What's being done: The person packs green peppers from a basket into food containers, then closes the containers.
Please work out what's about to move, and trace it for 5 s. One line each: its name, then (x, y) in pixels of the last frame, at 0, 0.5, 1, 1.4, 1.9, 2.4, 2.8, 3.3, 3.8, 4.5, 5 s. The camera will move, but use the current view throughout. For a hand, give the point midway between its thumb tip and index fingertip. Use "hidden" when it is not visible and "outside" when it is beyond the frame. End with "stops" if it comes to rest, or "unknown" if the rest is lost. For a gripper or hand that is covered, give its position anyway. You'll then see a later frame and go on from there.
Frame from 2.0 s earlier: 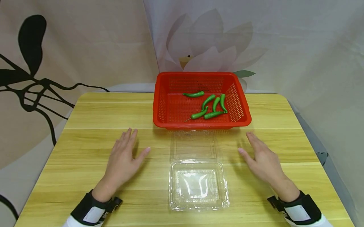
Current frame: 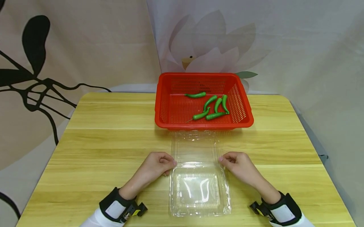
clear plastic clamshell container: (198, 173) (198, 176) (198, 178) (197, 175) (193, 170) (189, 166) (187, 163) (182, 161) stops
left hand: (174, 164) (172, 168) (172, 171) (172, 169) (172, 166) (168, 161) (166, 159) (161, 158) stops
right hand: (217, 160) (218, 165) (219, 167) (217, 166) (212, 158) (209, 153) (209, 151) (216, 147) (226, 129) (224, 106) (216, 104)

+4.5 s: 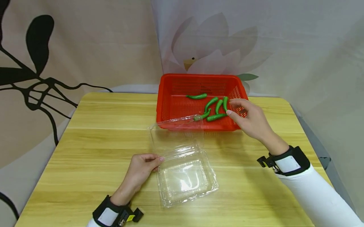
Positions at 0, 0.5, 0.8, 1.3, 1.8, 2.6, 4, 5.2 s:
green pepper: (217, 117) (217, 117) (217, 117) (217, 117) (217, 117) (213, 119) (216, 103) (216, 106)
right hand: (226, 108) (217, 105) (213, 107) (214, 114) (211, 116) (212, 120) (211, 107) (211, 110)

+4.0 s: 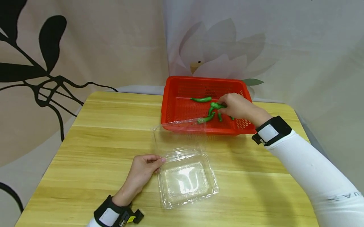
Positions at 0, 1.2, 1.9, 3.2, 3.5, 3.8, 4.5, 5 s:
green pepper: (221, 107) (222, 110) (217, 120) (186, 167) (185, 172) stops
right hand: (215, 110) (216, 113) (211, 123) (184, 170) (184, 175) stops

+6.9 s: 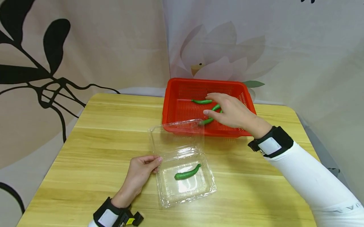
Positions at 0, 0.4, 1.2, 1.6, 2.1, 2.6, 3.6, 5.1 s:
green pepper with thin stem: (208, 120) (208, 120) (208, 120) (208, 120) (208, 120) (207, 113) (206, 102) (197, 149)
right hand: (204, 106) (204, 103) (205, 120) (204, 120) (203, 119) (202, 119) (208, 106) (192, 154)

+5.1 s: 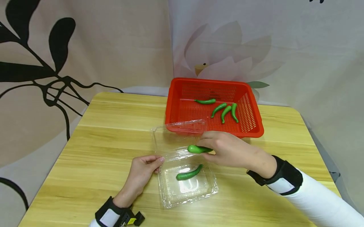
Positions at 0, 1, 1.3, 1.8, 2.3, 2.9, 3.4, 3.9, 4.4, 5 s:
green pepper with thin stem: (201, 149) (188, 178) (186, 182) (187, 183) (187, 183) (191, 182) stops
right hand: (195, 154) (188, 182) (189, 184) (188, 184) (189, 182) (185, 176) (189, 149) (207, 100) (215, 83) (223, 91)

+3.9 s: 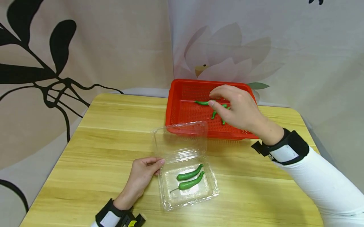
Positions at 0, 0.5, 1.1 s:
right hand: (208, 101) (215, 84) (223, 93)

